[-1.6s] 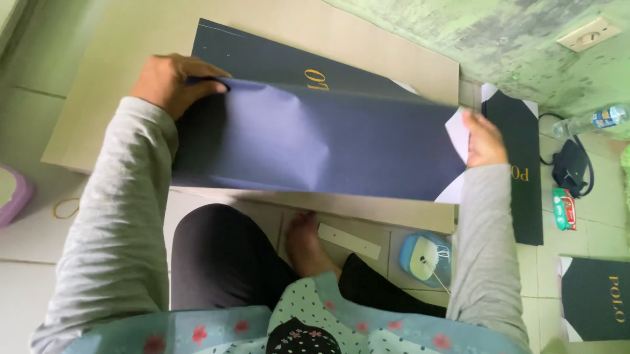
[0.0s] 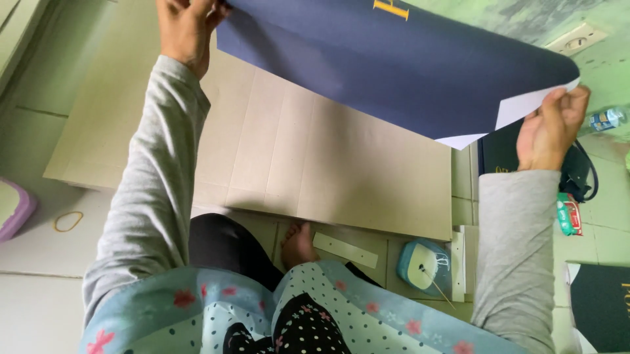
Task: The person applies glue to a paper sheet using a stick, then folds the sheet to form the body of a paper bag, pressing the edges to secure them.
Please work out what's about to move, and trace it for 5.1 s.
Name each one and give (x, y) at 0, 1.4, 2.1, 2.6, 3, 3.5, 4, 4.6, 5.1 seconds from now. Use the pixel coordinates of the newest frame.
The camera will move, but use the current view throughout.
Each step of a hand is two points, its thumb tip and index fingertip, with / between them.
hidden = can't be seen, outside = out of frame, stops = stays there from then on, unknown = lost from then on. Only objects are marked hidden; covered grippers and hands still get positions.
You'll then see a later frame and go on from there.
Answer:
navy POLO paper bag: (384, 61) (323, 110) (324, 109) (323, 107) (322, 103) (318, 104) (317, 105) (322, 103) (327, 104)
left hand: outside (247, 150)/(251, 128) (246, 157)/(252, 133) (256, 160)/(250, 129) (252, 156)/(245, 126) (250, 156)/(243, 125) (234, 149)/(230, 121) (222, 150)/(222, 122) (216, 149)/(223, 127)
right hand: (551, 85)/(558, 97) (292, 169)/(285, 149) (283, 174)/(280, 152) (261, 180)/(261, 154) (318, 186)/(320, 164) (371, 196)/(379, 177) (371, 196)/(391, 179) (254, 174)/(251, 149) (351, 193)/(348, 175)

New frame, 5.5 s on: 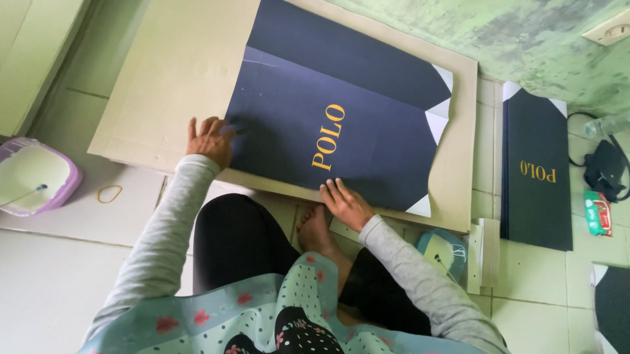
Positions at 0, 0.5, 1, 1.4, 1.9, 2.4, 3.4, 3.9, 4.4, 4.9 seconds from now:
navy POLO paper bag: (337, 113) (313, 134) (306, 139) (310, 144) (312, 146) (314, 148) (309, 151) (307, 148) (306, 149) (311, 145)
left hand: (232, 148)/(238, 133) (324, 118)/(322, 91) (324, 100)/(323, 79) (333, 87)/(332, 62) (331, 85)/(333, 63) (333, 85)/(334, 65) (271, 54)/(270, 33) (272, 52)/(270, 32) (272, 56)/(269, 35) (272, 91)/(266, 72)
right hand: (329, 197)/(320, 189) (323, 127)/(327, 103) (321, 119)/(324, 100) (321, 120)/(325, 100) (328, 118)/(334, 99) (337, 88)/(340, 67) (369, 91)/(377, 77) (420, 101)/(435, 91) (381, 103)/(398, 93) (261, 139)/(268, 114)

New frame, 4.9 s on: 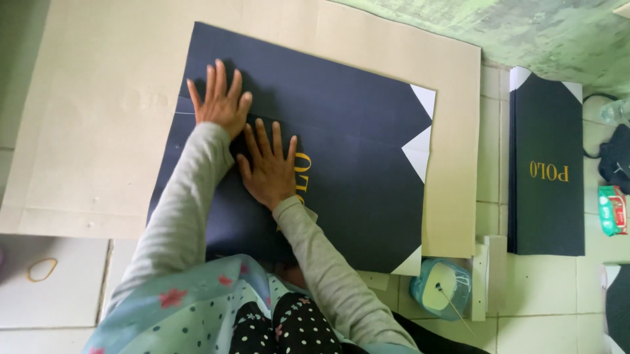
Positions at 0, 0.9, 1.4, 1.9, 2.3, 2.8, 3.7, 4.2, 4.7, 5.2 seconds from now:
navy POLO paper bag: (297, 155) (309, 89) (312, 90) (321, 102) (303, 120) (316, 135) (336, 144) (338, 136) (348, 149) (340, 147)
left hand: (247, 96)/(238, 72) (244, 132)/(239, 103) (246, 130)/(242, 102) (218, 146)/(199, 125) (198, 169)/(178, 153) (219, 195)/(210, 179) (239, 173)/(228, 151) (246, 151)/(225, 132) (232, 168)/(231, 148) (250, 164)/(239, 167)
right hand: (239, 156)/(243, 126) (269, 151)/(270, 125) (406, 165)/(416, 148) (413, 176)/(427, 163) (405, 190)/(422, 176) (344, 222)/(371, 208) (354, 223)/(384, 216) (346, 214)/(356, 213) (384, 197)/(390, 200) (398, 174)/(409, 178)

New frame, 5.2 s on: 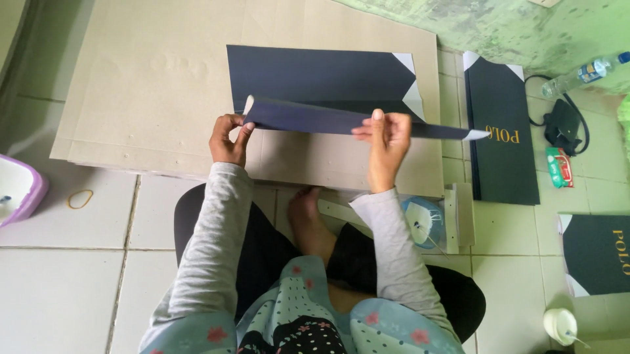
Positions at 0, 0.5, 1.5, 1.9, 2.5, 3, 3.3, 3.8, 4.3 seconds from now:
navy POLO paper bag: (330, 98) (322, 103) (322, 102) (333, 107) (321, 114) (306, 125) (302, 143) (331, 144) (341, 106)
left hand: (255, 123)/(247, 125) (243, 122)/(235, 125) (264, 136)/(255, 138) (257, 142)/(229, 153) (228, 143)/(224, 150) (214, 158)/(210, 150) (211, 175)/(211, 163) (162, 147)/(197, 148) (194, 91)/(179, 53)
right hand: (376, 112)/(385, 117) (373, 143)/(368, 134) (380, 109)/(371, 101) (432, 91)/(458, 52) (457, 109)/(464, 105) (500, 128)/(455, 127) (443, 150)/(440, 151) (484, 163)/(480, 149) (498, 149)/(497, 138)

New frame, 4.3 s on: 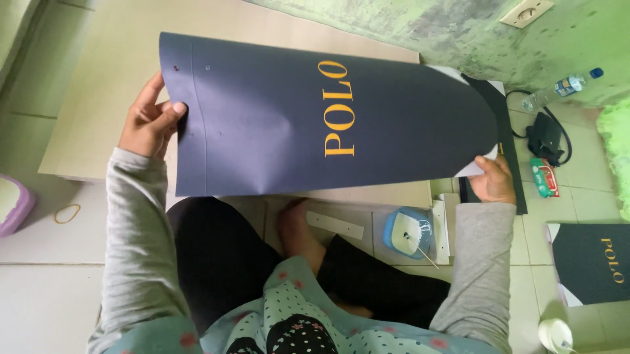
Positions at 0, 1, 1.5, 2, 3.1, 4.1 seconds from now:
navy POLO paper bag: (325, 118) (304, 92) (298, 82) (298, 89) (304, 94) (303, 98)
left hand: (184, 106)/(171, 71) (201, 135)/(198, 138) (205, 124)/(201, 123) (205, 129)/(193, 119) (211, 143)/(194, 118) (221, 154)/(208, 122)
right hand: (476, 157)/(474, 146) (419, 120)/(421, 109) (307, 115)/(304, 80) (301, 108)/(300, 101) (300, 149)/(287, 141) (303, 153)/(288, 145)

